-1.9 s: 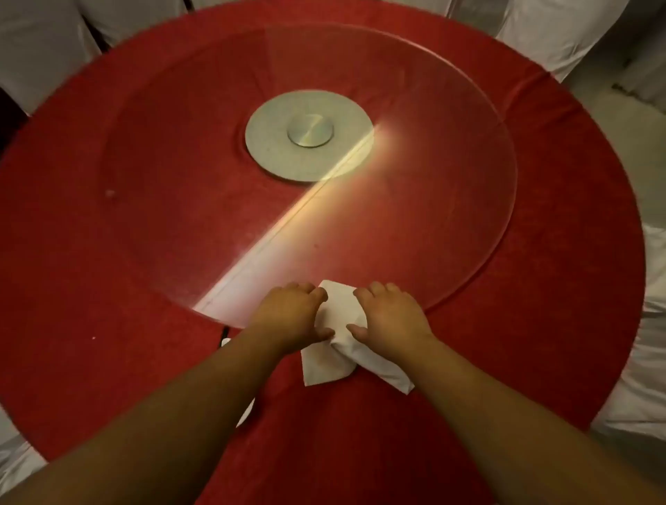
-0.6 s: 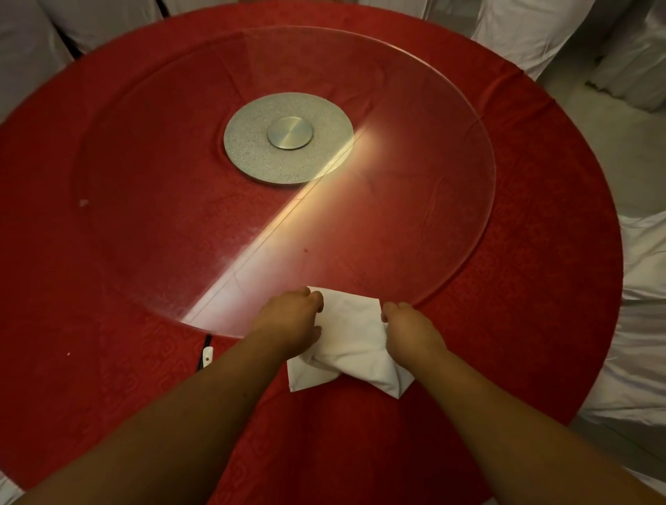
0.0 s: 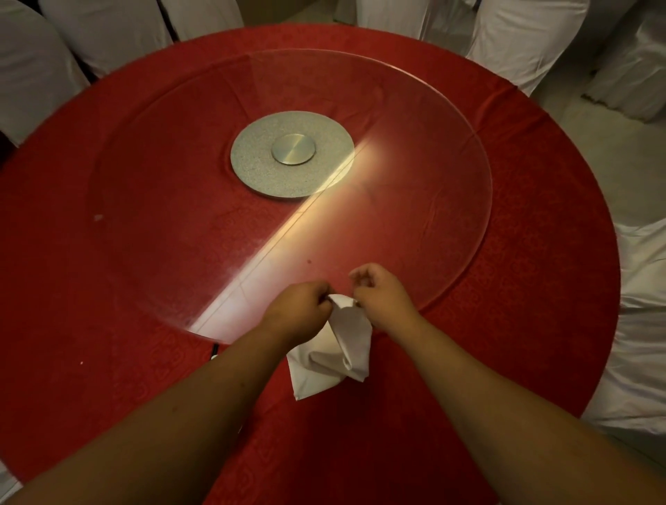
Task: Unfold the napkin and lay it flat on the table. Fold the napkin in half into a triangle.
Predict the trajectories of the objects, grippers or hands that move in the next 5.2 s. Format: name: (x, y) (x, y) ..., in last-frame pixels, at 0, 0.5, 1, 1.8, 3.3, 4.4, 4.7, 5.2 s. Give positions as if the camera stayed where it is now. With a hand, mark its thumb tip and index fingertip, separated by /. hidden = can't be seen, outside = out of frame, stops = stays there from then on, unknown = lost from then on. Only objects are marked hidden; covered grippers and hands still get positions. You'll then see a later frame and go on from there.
white cloth napkin: (335, 344) (321, 325) (336, 238) (335, 271) (300, 270) (331, 212) (339, 244) (338, 248)
left hand: (325, 298)/(333, 300) (315, 275)/(315, 278) (308, 140)/(314, 174) (291, 191)/(305, 197) (216, 197)/(227, 202) (292, 292)/(292, 293) (310, 337)/(309, 334) (300, 331)/(307, 323)
right hand: (358, 293)/(348, 280) (353, 270)/(355, 279) (336, 151)/(338, 166) (310, 220)/(320, 227) (406, 241)/(401, 246) (463, 205)/(451, 192) (461, 262)/(448, 254) (441, 281)/(434, 261)

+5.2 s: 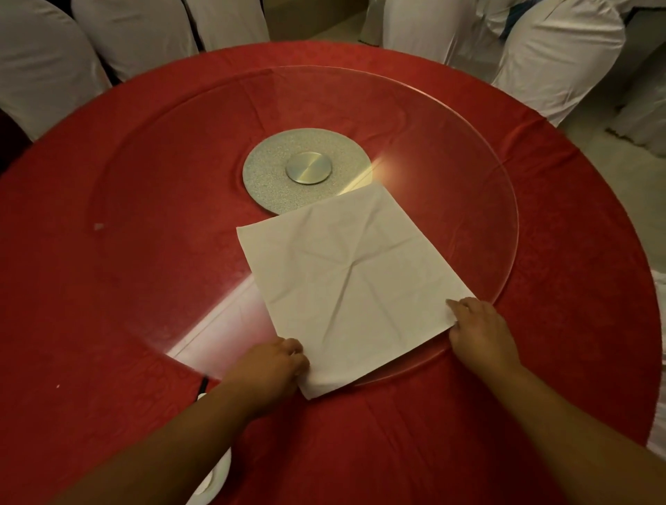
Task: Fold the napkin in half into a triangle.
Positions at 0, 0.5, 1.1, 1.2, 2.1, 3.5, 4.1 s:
white cloth napkin: (349, 281) (344, 280) (349, 272) (350, 272) (343, 255) (365, 233) (347, 230)
left hand: (300, 373)/(309, 363) (295, 366)/(305, 359) (301, 334)/(307, 330) (300, 333)/(306, 331) (258, 240)/(252, 231) (259, 227)/(236, 222) (253, 218)/(241, 224)
right hand: (460, 327)/(453, 303) (325, 392)/(322, 377) (312, 390)/(302, 380) (312, 389)/(305, 382) (356, 231)/(364, 240) (378, 176)/(388, 178) (379, 199)/(375, 196)

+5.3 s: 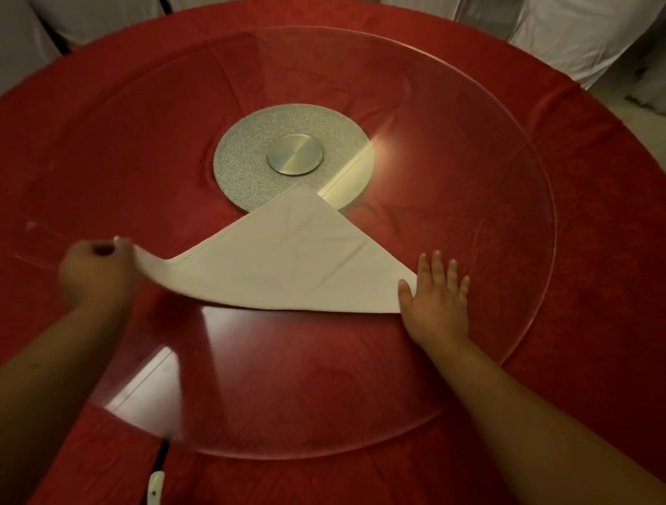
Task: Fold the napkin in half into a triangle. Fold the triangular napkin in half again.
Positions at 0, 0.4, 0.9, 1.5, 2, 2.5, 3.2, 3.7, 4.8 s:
white cloth napkin: (297, 260) (324, 224) (326, 244) (331, 279) (331, 280) (332, 285) (329, 283) (326, 282) (350, 286)
left hand: (119, 235)/(122, 252) (376, 239)/(370, 245) (369, 283)/(361, 281) (297, 287)/(284, 264) (293, 289)/(281, 265) (290, 288)/(282, 261) (280, 289)/(264, 263) (279, 289)/(263, 263) (303, 336)/(291, 340)
right hand: (405, 282)/(428, 257) (393, 264)/(377, 280) (393, 292)/(391, 296) (411, 313)/(412, 320) (408, 319)/(415, 320) (418, 331)/(439, 344) (401, 334)/(409, 319) (335, 357)/(357, 310) (357, 340)/(363, 344)

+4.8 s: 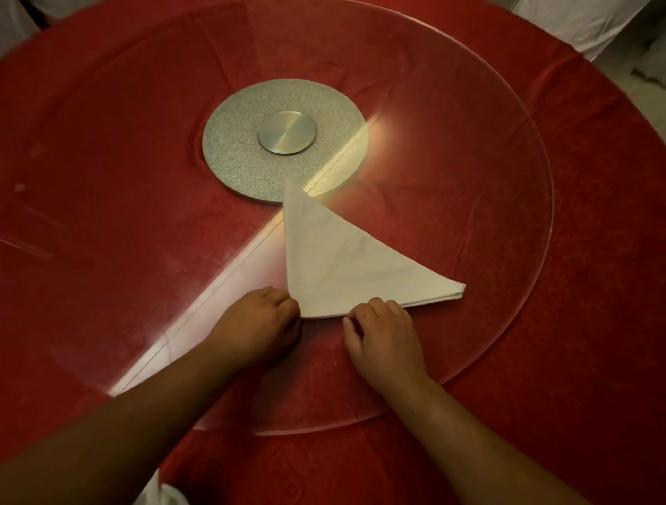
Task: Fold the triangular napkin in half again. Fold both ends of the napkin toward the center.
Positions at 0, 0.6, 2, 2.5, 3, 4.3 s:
white cloth napkin: (343, 266) (367, 281) (380, 271) (381, 268) (366, 272) (365, 271)
left hand: (297, 316)/(285, 321) (326, 336)/(323, 291) (308, 290)/(282, 255) (297, 288)/(280, 255) (293, 286)/(281, 255) (283, 283)/(281, 249)
right hand: (351, 320)/(357, 324) (398, 320)/(424, 319) (437, 208)/(443, 207) (311, 257)/(313, 249) (292, 253)/(296, 245) (293, 282)/(296, 258)

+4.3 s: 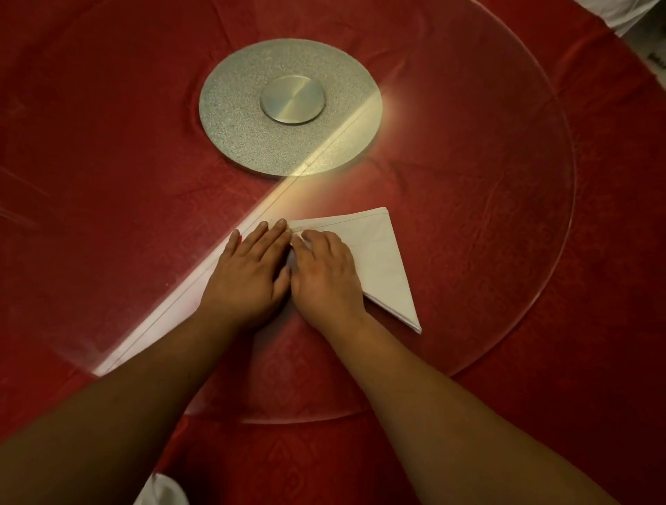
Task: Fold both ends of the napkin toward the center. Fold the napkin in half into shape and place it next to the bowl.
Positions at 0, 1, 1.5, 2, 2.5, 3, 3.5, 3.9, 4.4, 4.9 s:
white cloth napkin: (375, 255) (367, 242) (342, 236) (366, 248) (334, 258) (330, 259) (324, 259) (306, 235) (310, 232) (311, 229)
left hand: (286, 265)/(285, 228) (302, 266)/(297, 229) (304, 268)/(298, 231) (306, 262)/(298, 229) (309, 225)/(293, 190) (303, 250)/(304, 228) (297, 248)/(301, 227) (281, 235)/(281, 216) (294, 241)/(287, 213) (298, 244)/(294, 219)
right hand: (297, 264)/(301, 238) (375, 289)/(405, 249) (334, 235)/(341, 198) (376, 219)/(384, 192) (373, 246)/(388, 245) (317, 349)/(311, 320) (296, 331)/(301, 324) (307, 237)/(320, 244) (307, 189)/(319, 191) (315, 186)/(326, 187)

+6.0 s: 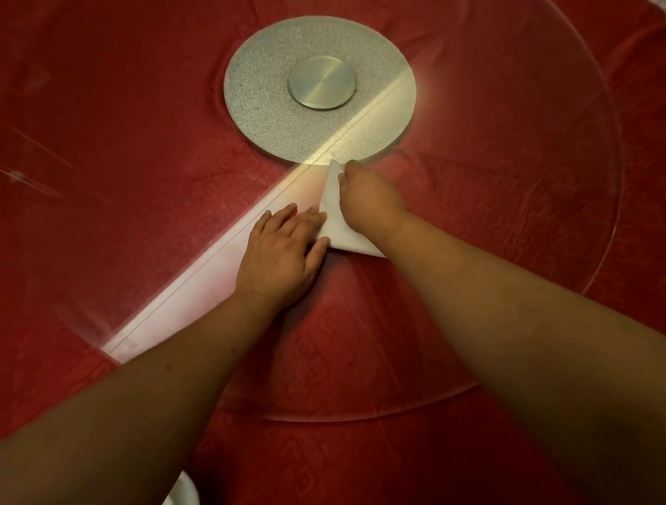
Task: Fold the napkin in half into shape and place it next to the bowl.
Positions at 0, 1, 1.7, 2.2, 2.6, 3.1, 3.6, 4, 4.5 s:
white cloth napkin: (337, 221) (337, 237) (352, 212) (355, 218) (351, 240) (320, 271) (313, 278) (334, 286) (335, 297)
left hand: (322, 238)/(318, 212) (325, 240)/(319, 221) (338, 248)/(341, 218) (339, 252)/(343, 222) (331, 263)/(336, 234) (305, 305)/(305, 278) (296, 266)/(308, 243) (304, 274)/(290, 250) (301, 337)/(281, 349)
right hand: (345, 173)/(350, 178) (311, 194)/(324, 157) (361, 235)/(370, 195) (373, 238)/(389, 225) (364, 265)/(387, 267) (349, 299)/(373, 302) (341, 317)/(366, 322) (393, 287)/(392, 289) (347, 243)/(346, 240)

